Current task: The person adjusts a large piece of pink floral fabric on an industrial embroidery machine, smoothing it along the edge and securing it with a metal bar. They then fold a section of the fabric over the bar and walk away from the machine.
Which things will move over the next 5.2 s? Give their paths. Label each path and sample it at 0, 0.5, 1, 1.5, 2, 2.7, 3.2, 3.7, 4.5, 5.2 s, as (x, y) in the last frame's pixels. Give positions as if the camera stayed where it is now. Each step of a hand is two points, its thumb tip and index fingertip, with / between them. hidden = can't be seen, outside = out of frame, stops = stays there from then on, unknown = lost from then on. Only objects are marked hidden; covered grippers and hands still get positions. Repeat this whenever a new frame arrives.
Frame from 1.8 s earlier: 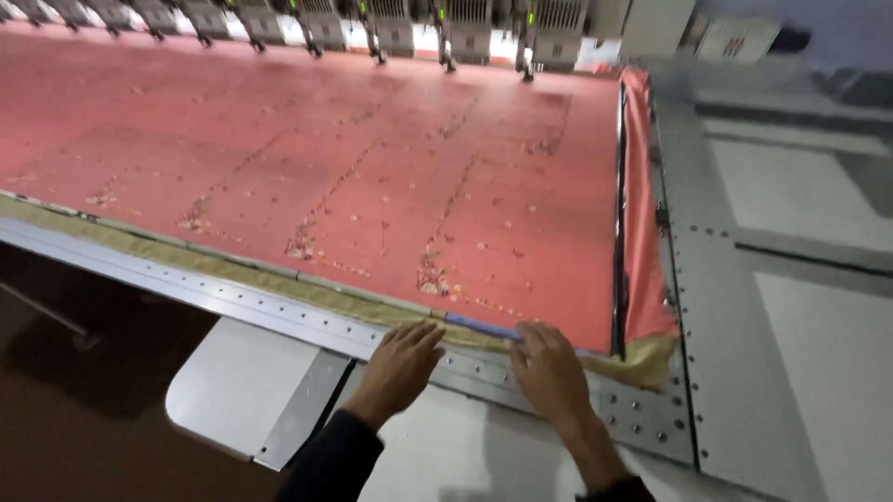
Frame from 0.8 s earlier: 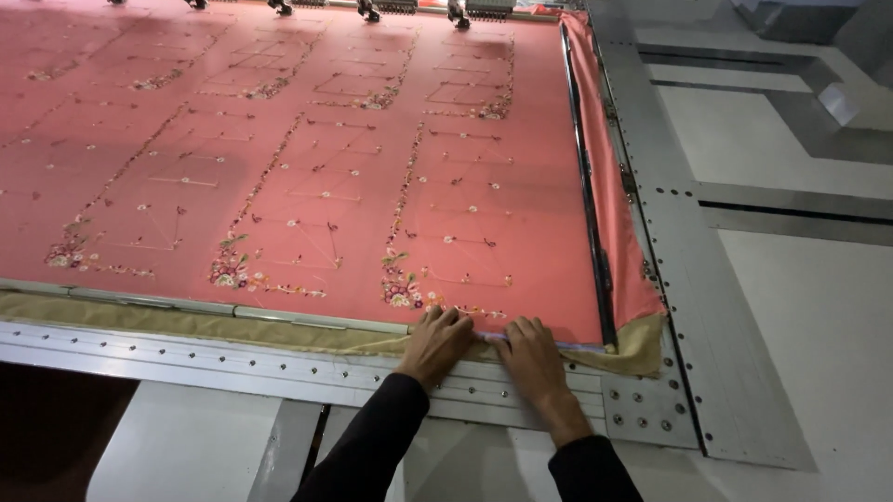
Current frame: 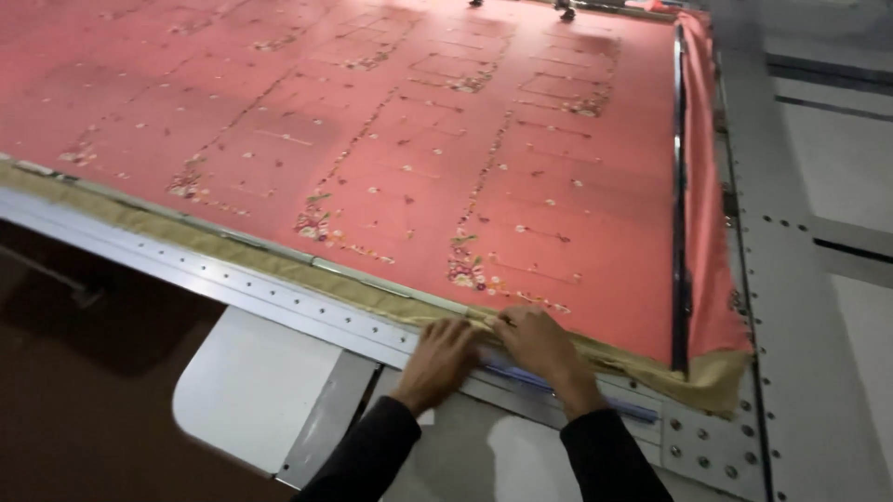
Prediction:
pale green-white clamp bar: (391, 287) (279, 280) (281, 253) (204, 300) (158, 260) (158, 260) (158, 260) (158, 260) (158, 260) hidden
pale green-white clamp bar: (248, 241) (248, 241) (248, 241) (248, 241) outside outside outside outside outside outside
pale green-white clamp bar: hidden (103, 190) (103, 190) (103, 190) (103, 190) (103, 190) (103, 190) (103, 190) outside outside
white clamp bar with black chips: hidden (3, 157) (3, 157) (3, 157) (3, 157) (3, 157) (3, 157) (3, 157) (3, 157) outside
left hand: (478, 357)/(482, 333) (172, 267)/(172, 253) (146, 220)/(148, 216) outside outside outside outside outside outside outside
right hand: (492, 321)/(496, 324) (174, 270)/(201, 268) (139, 219)/(170, 232) (9, 217)/(45, 234) outside outside outside outside outside outside

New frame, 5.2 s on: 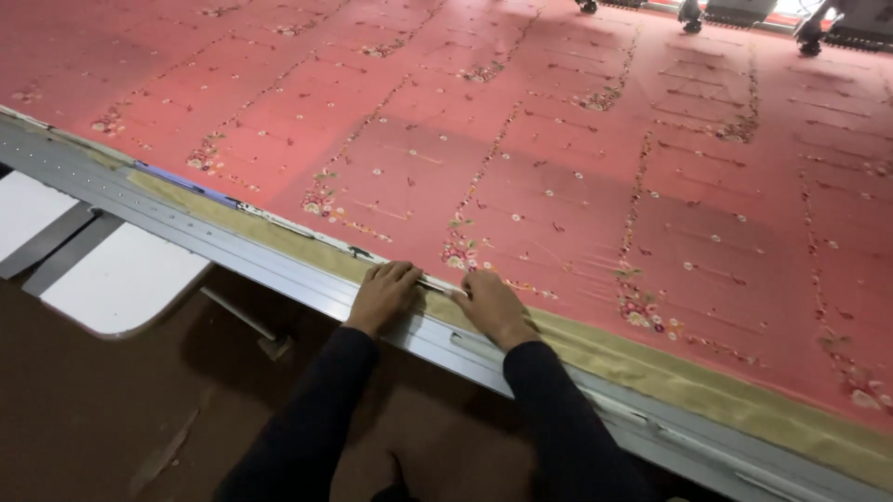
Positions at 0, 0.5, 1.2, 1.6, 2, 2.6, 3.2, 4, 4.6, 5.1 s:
white clamp bar with black chips: (423, 279) (433, 279) (366, 315) stops
worn white clamp bar: (296, 229) (296, 229) (296, 229) (297, 236) (297, 228) (269, 266) (281, 275) stops
blue fabric clamp bar: (188, 185) (188, 185) (188, 185) (188, 185) (188, 185) (188, 185) (200, 201) (199, 199) (195, 195) (129, 185)
left hand: (418, 290)/(421, 273) (458, 290)/(446, 282) (375, 268)/(373, 264) (342, 255)/(333, 241) (354, 244)/(343, 245) (310, 280)/(309, 260) (241, 227)/(236, 234) (285, 227)/(281, 222) (288, 223)/(287, 221) (252, 218)/(249, 216)
right hand: (448, 292)/(466, 293) (464, 294)/(493, 298) (379, 246)/(394, 255) (346, 256)/(377, 257) (364, 246)/(392, 268) (294, 211)/(321, 232) (264, 227)/(286, 231) (293, 229)/(322, 239) (292, 225)/(322, 237) (284, 200)/(309, 239)

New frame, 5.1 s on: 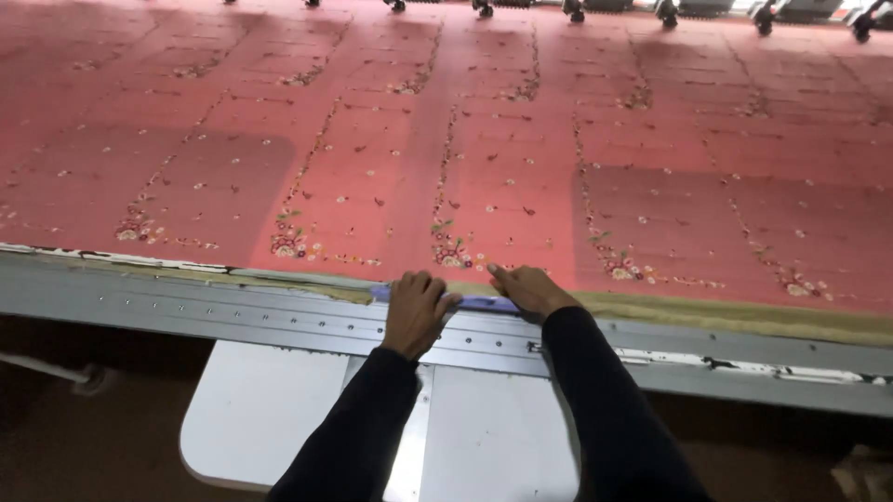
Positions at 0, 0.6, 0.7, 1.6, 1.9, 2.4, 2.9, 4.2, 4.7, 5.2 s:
blue fabric clamp bar: (458, 301) (438, 332) (438, 332) (438, 332) (438, 332) (438, 332) (438, 332) (438, 332) (438, 332) hidden
grey-green clamp bar: (300, 279) (300, 279) (300, 279) (322, 278) (327, 270) (279, 300) (246, 302) stops
white clamp bar with black chips: (156, 262) (156, 262) (156, 262) (156, 262) (156, 262) (156, 262) (183, 261) (225, 303) (402, 321) (402, 321)
worn white clamp bar: (39, 250) (39, 250) (39, 250) (39, 250) (39, 250) (39, 250) (39, 250) (39, 250) (64, 251) (115, 260)
left hand: (458, 297)/(441, 295) (389, 304)/(376, 281) (372, 306)/(365, 295) (345, 286)/(332, 281) (352, 271)/(343, 271) (313, 307)/(299, 301) (237, 271)/(239, 264) (192, 303)/(183, 291) (141, 278)/(145, 266) (159, 274)/(154, 260)
right hand: (486, 267)/(505, 302) (452, 282)/(470, 291) (420, 280)/(432, 291) (352, 286)/(378, 286) (363, 265)/(386, 283) (343, 249)/(382, 282) (275, 266)/(295, 272) (233, 236)/(264, 269) (186, 253)/(204, 259) (157, 272)/(197, 263)

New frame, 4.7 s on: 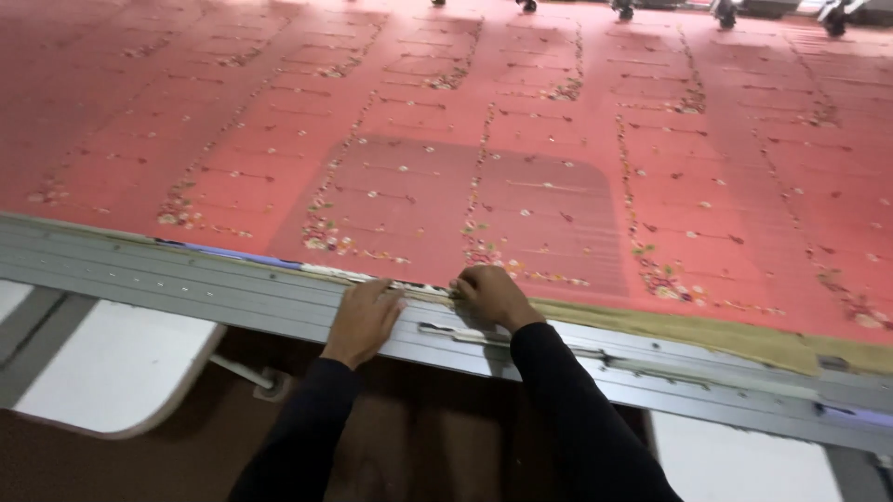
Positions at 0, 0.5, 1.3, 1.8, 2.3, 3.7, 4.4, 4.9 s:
worn white clamp bar: (380, 282) (408, 289) (506, 294) (501, 337) (491, 336) (522, 341) stops
blue fabric clamp bar: (230, 254) (230, 254) (230, 254) (230, 254) (230, 254) (328, 299) (340, 300) (340, 300)
grey-green clamp bar: (91, 230) (91, 230) (91, 230) (91, 230) (91, 230) (91, 230) (216, 245) (255, 256)
left hand: (402, 304)/(402, 290) (414, 300)/(401, 283) (489, 286)/(476, 289) (487, 338)/(470, 318) (477, 349)/(461, 333) (359, 303)/(349, 300) (272, 261)/(274, 254) (322, 279)/(312, 266)
right hand: (453, 281)/(458, 286) (425, 301)/(452, 291) (516, 273)/(532, 302) (488, 282)/(505, 304) (479, 273)/(494, 287) (402, 260)/(418, 282) (302, 260)/(319, 264) (336, 282)/(357, 274)

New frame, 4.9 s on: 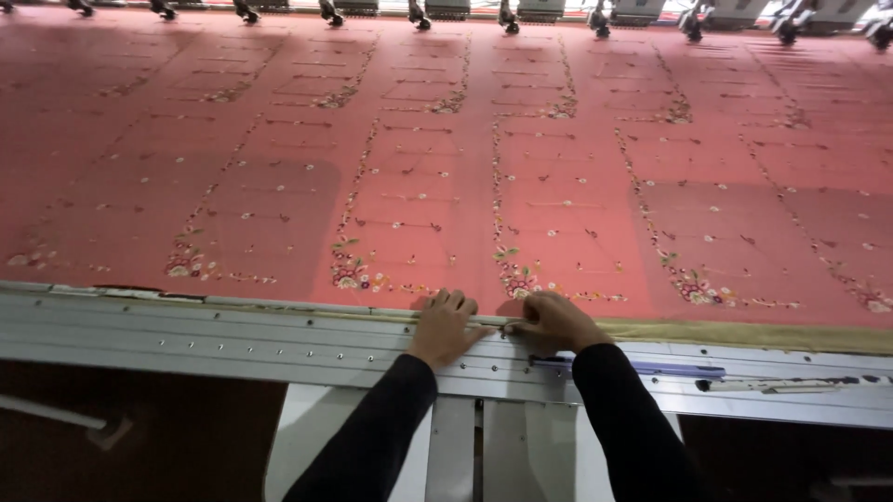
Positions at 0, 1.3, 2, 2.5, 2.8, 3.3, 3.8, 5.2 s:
grey-green clamp bar: (481, 321) (722, 392) stops
grey metal clamp bar: (289, 305) (289, 305) (483, 345) (550, 348) (524, 367) (568, 381) stops
black and white chipped clamp bar: (128, 293) (128, 293) (128, 293) (128, 293) (128, 293) (383, 322) (381, 333) (366, 361)
left hand: (491, 330)/(471, 316) (383, 323)/(384, 316) (473, 338)/(461, 329) (518, 345)/(499, 339) (509, 367)/(490, 346) (369, 325)/(364, 314) (385, 334)/(375, 324) (272, 326)/(272, 315)
right hand: (514, 332)/(531, 321) (425, 306)/(430, 311) (506, 344)/(517, 336) (560, 308)/(567, 337) (534, 309)/(555, 332) (412, 325)/(424, 319) (394, 339)/(416, 331) (351, 331)/(362, 330)

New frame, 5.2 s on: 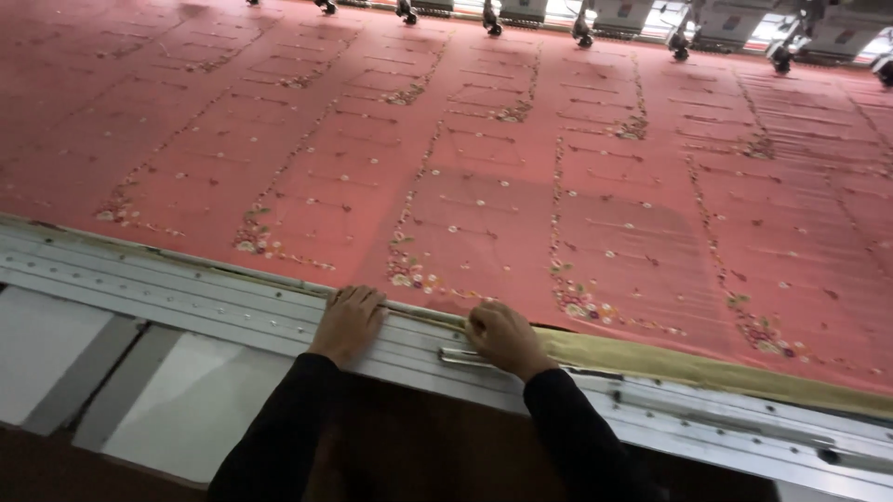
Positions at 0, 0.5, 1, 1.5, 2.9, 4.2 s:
pale green-white clamp bar: (398, 307) (376, 304) (402, 308) (386, 319) (456, 342) hidden
grey-green clamp bar: (237, 271) (237, 271) (237, 271) (244, 271) (219, 296) (219, 296)
worn metal clamp bar: hidden (88, 235) (88, 235) (88, 235) (56, 229) (161, 256)
left hand: (386, 311)/(383, 299) (382, 316)/(367, 299) (402, 304)/(392, 297) (288, 289)/(284, 278) (212, 271)/(208, 259) (210, 268)/(200, 262)
right hand: (467, 328)/(477, 328) (391, 317)/(415, 308) (417, 308)/(437, 308) (403, 315)/(424, 325) (301, 278)/(332, 290) (211, 270)/(239, 271)

